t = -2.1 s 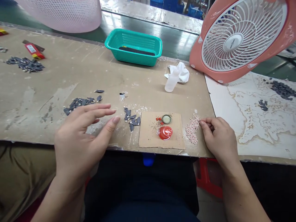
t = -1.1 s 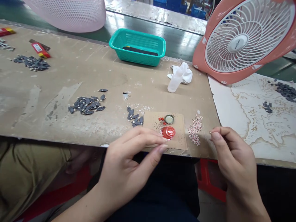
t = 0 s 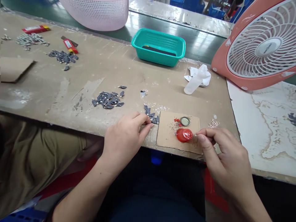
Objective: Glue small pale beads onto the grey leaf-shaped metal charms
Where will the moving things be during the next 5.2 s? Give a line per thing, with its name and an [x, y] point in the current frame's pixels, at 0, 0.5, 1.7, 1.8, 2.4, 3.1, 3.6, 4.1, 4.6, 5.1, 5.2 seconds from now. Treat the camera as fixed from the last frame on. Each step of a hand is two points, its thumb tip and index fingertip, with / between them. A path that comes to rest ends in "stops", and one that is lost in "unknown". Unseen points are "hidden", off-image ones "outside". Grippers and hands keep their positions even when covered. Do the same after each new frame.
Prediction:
grey leaf-shaped charm: hidden hidden [172, 145] [182, 151] [187, 157] [185, 157] [183, 151] [185, 152] [185, 153] [184, 160] [184, 160]
small pale bead: [195, 135] [192, 133] [205, 144] [204, 153] [191, 156] [187, 155] hidden hidden hidden hidden hidden
left hand: [148, 124]/[147, 127] [142, 122]/[143, 123] [172, 147]/[174, 144] [182, 153]/[182, 150] [192, 161]/[194, 156] [188, 159]/[193, 156] [188, 157]/[187, 150] [193, 157]/[186, 150] [186, 156]/[188, 156] [180, 158]/[191, 169] [180, 158]/[191, 169]
right hand: [200, 137]/[198, 139] [196, 134]/[196, 134] [207, 142]/[203, 143] [204, 151]/[201, 152] [196, 156]/[194, 160] [190, 156]/[189, 161] [186, 152]/[181, 153] [189, 147]/[188, 159] [188, 149]/[187, 159] [187, 157]/[187, 168] [186, 156]/[186, 167]

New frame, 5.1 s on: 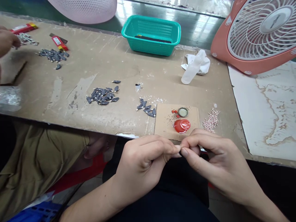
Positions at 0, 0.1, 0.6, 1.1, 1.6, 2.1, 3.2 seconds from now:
left hand: [176, 149]/[187, 159] [176, 149]/[187, 159] [182, 150]/[180, 146] [177, 150]/[186, 150] [184, 151]/[183, 146] [180, 146]/[184, 146] [183, 151]/[190, 150]
right hand: [183, 147]/[183, 158] [182, 147]/[182, 158] [202, 140]/[198, 138] [188, 155]/[187, 149] [184, 157]/[183, 160] [184, 154]/[182, 153] [185, 155]/[185, 159]

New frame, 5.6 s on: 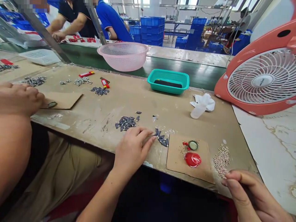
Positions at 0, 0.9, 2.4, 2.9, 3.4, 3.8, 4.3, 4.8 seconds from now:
grey leaf-shaped charm: hidden [157, 140] [178, 163] [196, 179] [194, 182] [195, 181] [195, 179] [197, 183]
small pale bead: hidden [204, 157] [218, 166] [208, 181] [198, 182] [197, 181] [196, 179] hidden
left hand: [153, 137]/[154, 136] [157, 142]/[159, 137] [177, 164]/[178, 158] [195, 186]/[197, 178] [206, 197]/[197, 180] [206, 193]/[197, 181] [207, 193]/[199, 179] [202, 188]/[198, 187]

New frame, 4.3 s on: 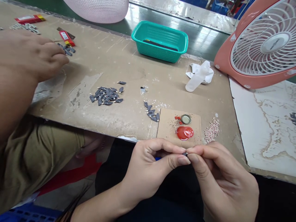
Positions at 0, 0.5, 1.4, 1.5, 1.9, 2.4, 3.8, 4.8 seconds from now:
grey leaf-shaped charm: [185, 154] [186, 157] [188, 162] [187, 161] [188, 152] [189, 156] [185, 158] [163, 160]
small pale bead: [187, 154] hidden hidden hidden [187, 148] [188, 151] hidden hidden
left hand: [198, 167]/[191, 155] [191, 162]/[188, 161] [188, 161]/[189, 168] [189, 161]/[189, 167] [190, 146]/[182, 153] [192, 151]/[182, 156] [185, 156]/[183, 160] [165, 148]/[162, 159]
right hand: [189, 155]/[187, 157] [190, 157]/[188, 160] [193, 161]/[190, 165] [193, 160]/[190, 164] [215, 157]/[213, 148] [212, 158]/[208, 151] [193, 161]/[192, 162] [203, 165]/[205, 162]

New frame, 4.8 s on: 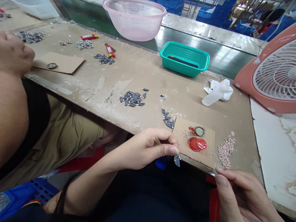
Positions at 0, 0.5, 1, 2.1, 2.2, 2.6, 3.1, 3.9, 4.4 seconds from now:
grey leaf-shaped charm: [177, 160] [152, 118] [145, 100] hidden hidden hidden hidden hidden hidden
small pale bead: hidden hidden hidden hidden hidden [212, 174] [225, 157] [208, 143] [207, 142]
left hand: [180, 150]/[176, 159] [151, 118]/[151, 120] [142, 104]/[145, 99] [236, 185]/[217, 181] [229, 180]/[215, 180] [216, 167]/[204, 180] [166, 124]/[166, 123] [164, 123]/[166, 126] [155, 127]/[162, 130]
right hand: [214, 178]/[217, 174] [244, 162]/[243, 162] [237, 141]/[232, 139] [225, 178]/[223, 181] [226, 176]/[223, 180] [214, 176]/[215, 176] [229, 161]/[226, 161] [212, 145]/[211, 148] [211, 143]/[211, 147]

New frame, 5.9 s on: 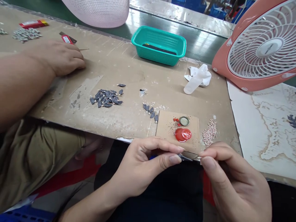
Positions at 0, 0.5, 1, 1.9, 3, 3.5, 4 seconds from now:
small pale bead: [199, 158] [188, 161] [189, 161] hidden hidden hidden hidden
left hand: [180, 158]/[187, 155] [186, 165]/[193, 162] [186, 163]/[194, 162] [180, 160]/[177, 160] [181, 157]/[176, 160] unknown
right hand: [202, 157]/[199, 161] [192, 164]/[191, 167] [192, 161]/[191, 167] [185, 164]/[183, 171] [187, 157]/[184, 167] [225, 132]/[221, 130] [222, 130]/[219, 133]

